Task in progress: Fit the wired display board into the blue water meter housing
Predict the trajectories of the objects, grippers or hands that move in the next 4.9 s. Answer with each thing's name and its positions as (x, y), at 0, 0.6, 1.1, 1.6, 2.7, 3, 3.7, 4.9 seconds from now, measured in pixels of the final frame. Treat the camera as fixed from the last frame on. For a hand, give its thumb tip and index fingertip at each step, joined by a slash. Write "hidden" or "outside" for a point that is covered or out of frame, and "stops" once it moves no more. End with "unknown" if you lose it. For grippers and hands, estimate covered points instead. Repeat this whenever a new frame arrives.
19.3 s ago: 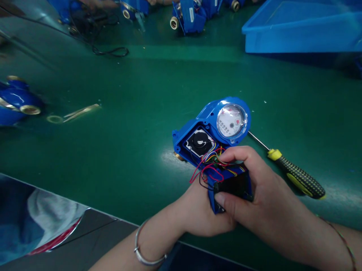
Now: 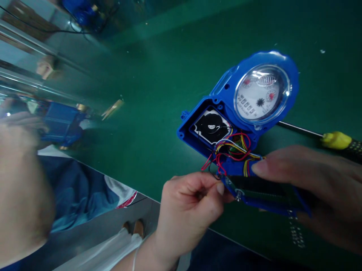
wired display board in blue frame: (266, 192) (265, 191) (266, 191) (267, 188) (264, 178) (262, 176) (265, 179) (258, 180)
left hand: (225, 185)/(231, 198) (223, 183)/(228, 199) (225, 182)/(227, 201) (227, 185)/(231, 200) (207, 177)/(219, 169) (205, 175)/(219, 168) (202, 174)/(213, 172) (239, 209)/(298, 184)

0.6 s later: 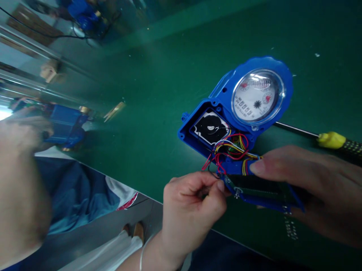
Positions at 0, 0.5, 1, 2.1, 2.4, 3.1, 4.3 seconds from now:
wired display board in blue frame: (262, 190) (263, 190) (265, 187) (261, 176) (260, 175) (262, 177) (256, 179)
left hand: (223, 183)/(228, 198) (224, 182)/(227, 199) (226, 184)/(230, 198) (207, 176)/(218, 168) (205, 175)/(219, 167) (203, 174)/(212, 171) (236, 204)/(294, 182)

